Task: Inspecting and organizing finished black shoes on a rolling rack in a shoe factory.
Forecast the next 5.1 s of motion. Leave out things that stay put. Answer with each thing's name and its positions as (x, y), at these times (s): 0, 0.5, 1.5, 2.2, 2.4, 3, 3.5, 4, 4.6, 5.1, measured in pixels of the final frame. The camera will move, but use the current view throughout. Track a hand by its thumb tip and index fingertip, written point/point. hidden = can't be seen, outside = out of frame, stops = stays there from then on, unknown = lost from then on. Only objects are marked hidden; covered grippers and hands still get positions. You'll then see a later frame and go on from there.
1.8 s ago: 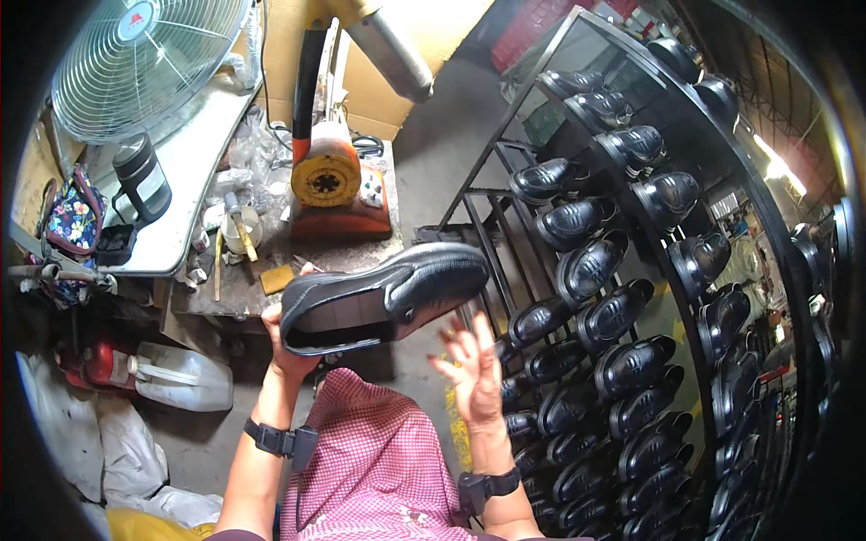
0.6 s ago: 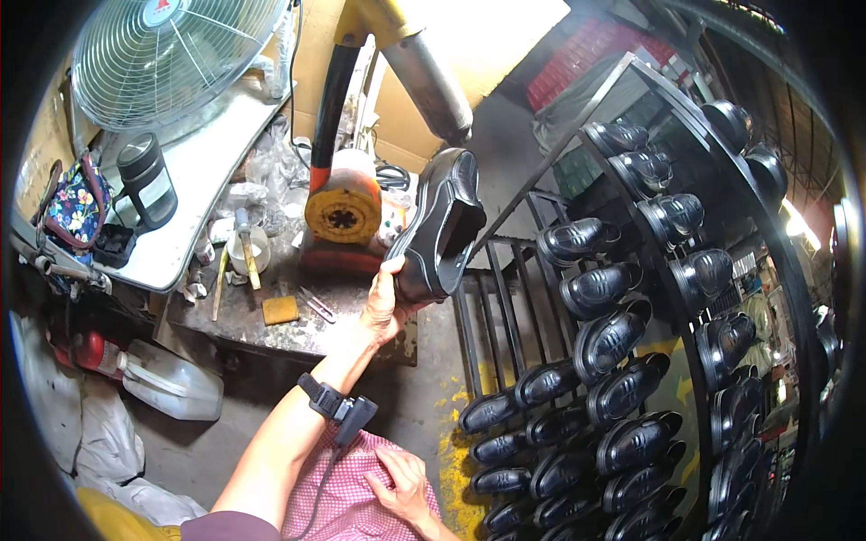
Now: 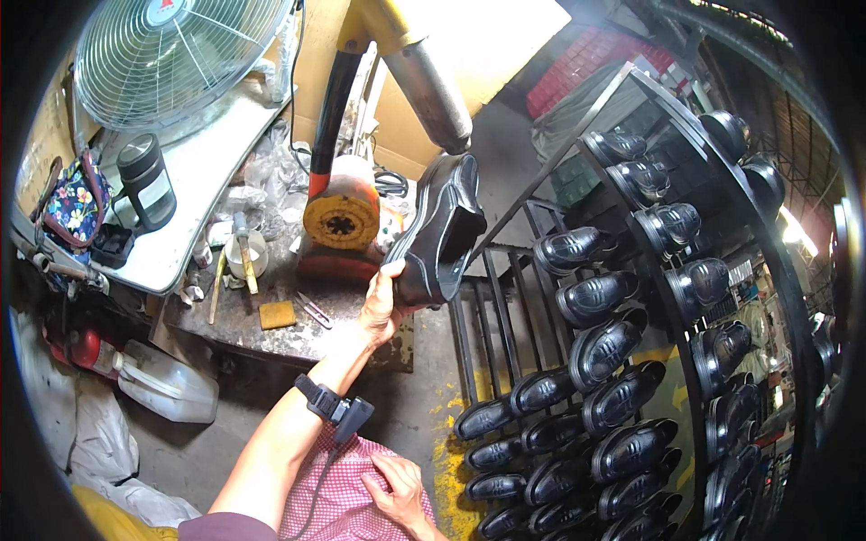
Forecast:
black leather loafer: (438, 227) (399, 371) (802, 263) stops
black leather loafer: hidden hidden (827, 353) hidden hidden (494, 258) (467, 196) (465, 182) (434, 257) (456, 216)
left hand: (395, 261)/(418, 257) (308, 351)/(349, 358) (378, 463)/(388, 459) (377, 465)/(388, 465) (377, 469)/(387, 467) (375, 474)/(379, 467) (376, 470)/(377, 463) (369, 466)/(371, 460) stops
right hand: (366, 477)/(376, 458) (507, 424)/(532, 378) (836, 280)/(817, 278) unknown

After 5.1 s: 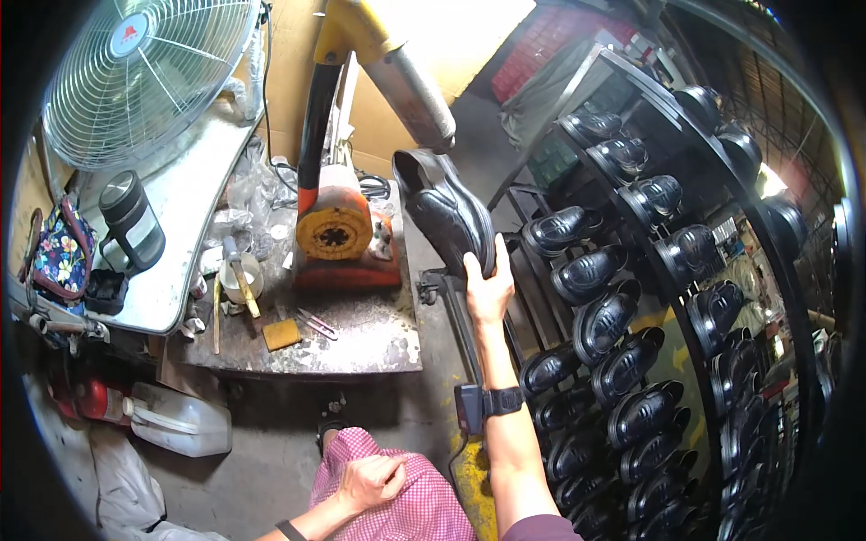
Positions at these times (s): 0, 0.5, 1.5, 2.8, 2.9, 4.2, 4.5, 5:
black leather loafer: (445, 212) (462, 249) (809, 277) stops
black leather loafer: hidden hidden hidden (453, 213) (454, 209) (433, 227) (434, 210) (448, 180)
right hand: (467, 255)/(499, 236) (515, 291)/(520, 274) unknown

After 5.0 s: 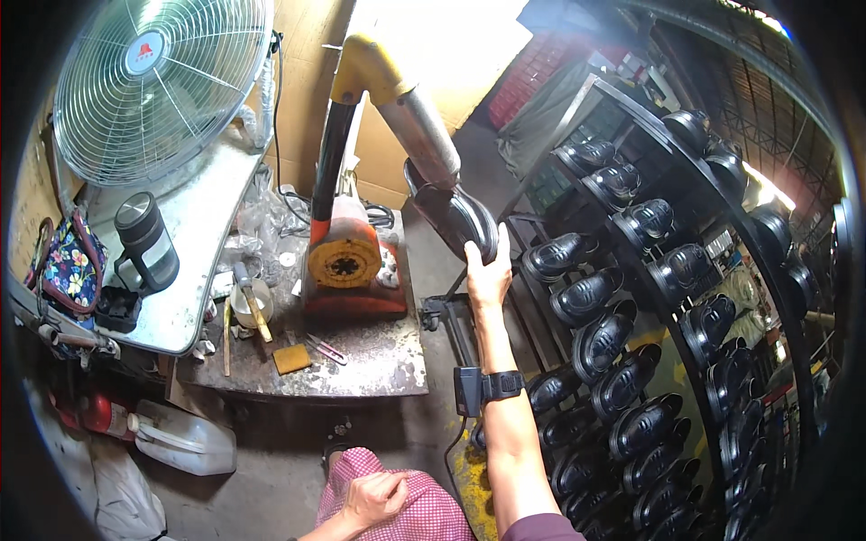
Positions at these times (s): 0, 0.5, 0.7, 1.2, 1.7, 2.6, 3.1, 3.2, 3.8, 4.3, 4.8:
black leather loafer: (452, 212) (468, 343) (460, 377) (428, 424) (408, 440) (409, 442) (430, 412) (445, 373) (463, 218) (456, 211) (689, 297)
left hand: (402, 482)/(403, 478) (402, 483)/(404, 480) (404, 484)/(405, 480) (418, 470)/(366, 428) (412, 462)/(390, 437) (414, 487)/(391, 448) (395, 478)/(393, 466) (400, 486)/(397, 487) (408, 487)/(398, 498) (401, 486)/(390, 500) (384, 480)/(375, 493)
right hand: (470, 245)/(506, 224) (539, 386)/(520, 375) (540, 417)/(518, 406) (507, 460)/(485, 460) (474, 487)/(451, 481) (470, 498)/(445, 491) (470, 459)/(498, 425) (478, 417)/(513, 384) (476, 240)/(510, 216) (470, 231)/(504, 207) (716, 420)/(725, 383)

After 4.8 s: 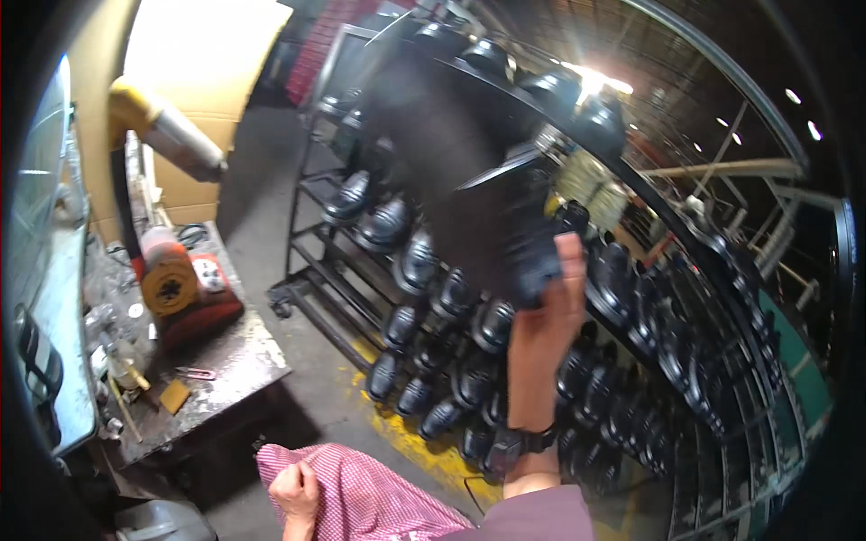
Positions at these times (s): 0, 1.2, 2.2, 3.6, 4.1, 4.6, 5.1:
black leather loafer: (467, 176) (663, 173) stops
black leather loafer: hidden (736, 229) (257, 218) (248, 230) (250, 213) (266, 238) (353, 308)
right hand: (558, 279)/(559, 242) (726, 288)/(707, 258) (283, 240)/(273, 240) (288, 256)/(274, 252) (268, 235)/(294, 203) (310, 256)/(318, 231) (448, 345)/(423, 321)

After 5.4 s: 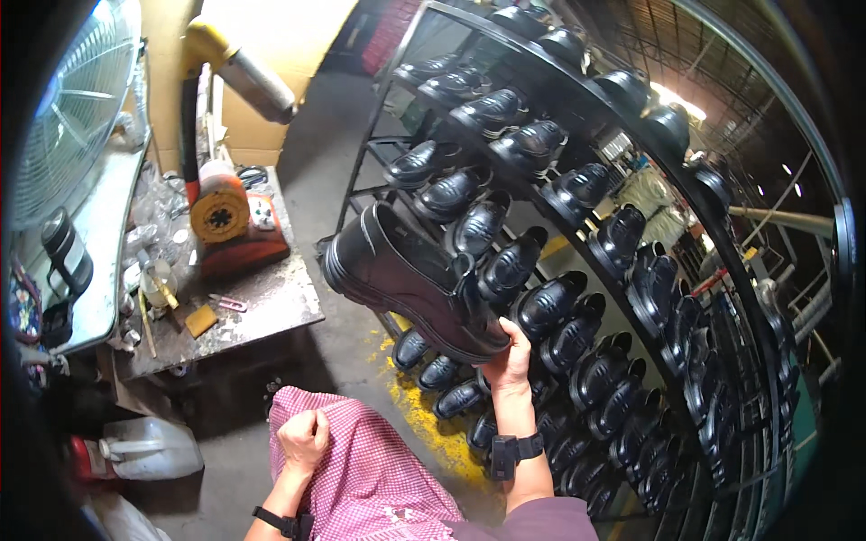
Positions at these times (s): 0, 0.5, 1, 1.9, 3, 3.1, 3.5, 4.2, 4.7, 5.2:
black leather loafer: (414, 285) (333, 215) (299, 160) (443, 196) (745, 236) (745, 236) hidden hidden hidden hidden
black leather loafer: hidden hidden hidden hidden (783, 310) (785, 305) (544, 212) (310, 186) (309, 163) (306, 153)
left hand: (321, 413)/(317, 427) (324, 411)/(320, 425) (318, 404)/(315, 419) (303, 408)/(301, 423) (314, 404)/(311, 415) (312, 406)/(308, 417) (322, 412)/(318, 424) (321, 407)/(316, 423) (316, 409)/(312, 423) (314, 409)/(312, 422)
right hand: (506, 317)/(484, 312) (397, 221)/(383, 229) (360, 164)/(348, 169) (564, 281)/(548, 255) (796, 325)/(781, 320) (787, 341)/(772, 322) (568, 311)/(545, 290) (347, 211)/(336, 215) (337, 182)/(323, 185) (333, 168)/(318, 170)

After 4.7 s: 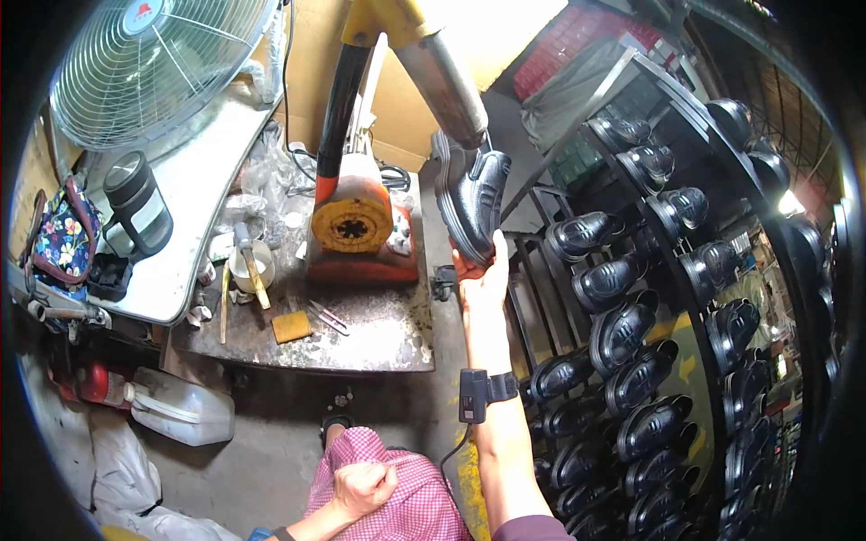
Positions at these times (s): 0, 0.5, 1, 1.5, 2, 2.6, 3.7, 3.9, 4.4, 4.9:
black leather loafer: (471, 196) (471, 184) (471, 181) (464, 206) (471, 178) (467, 200) (487, 188) (503, 260) (592, 397) hidden
left hand: (390, 468)/(381, 481) (388, 468)/(381, 478) (387, 468)/(379, 478) (389, 467)/(381, 477) (387, 465)/(379, 478) (391, 466)/(383, 477) (390, 468)/(381, 478) (392, 467)/(381, 479) (403, 469)/(390, 481) (388, 459)/(380, 462)
right hand: (499, 232)/(480, 227) (500, 214)/(479, 209) (501, 210)/(480, 206) (475, 256)/(511, 237) (488, 213)/(528, 194) (528, 237)/(516, 234) (501, 222)/(539, 197) (546, 313)/(564, 285) (633, 479)/(632, 441) unknown

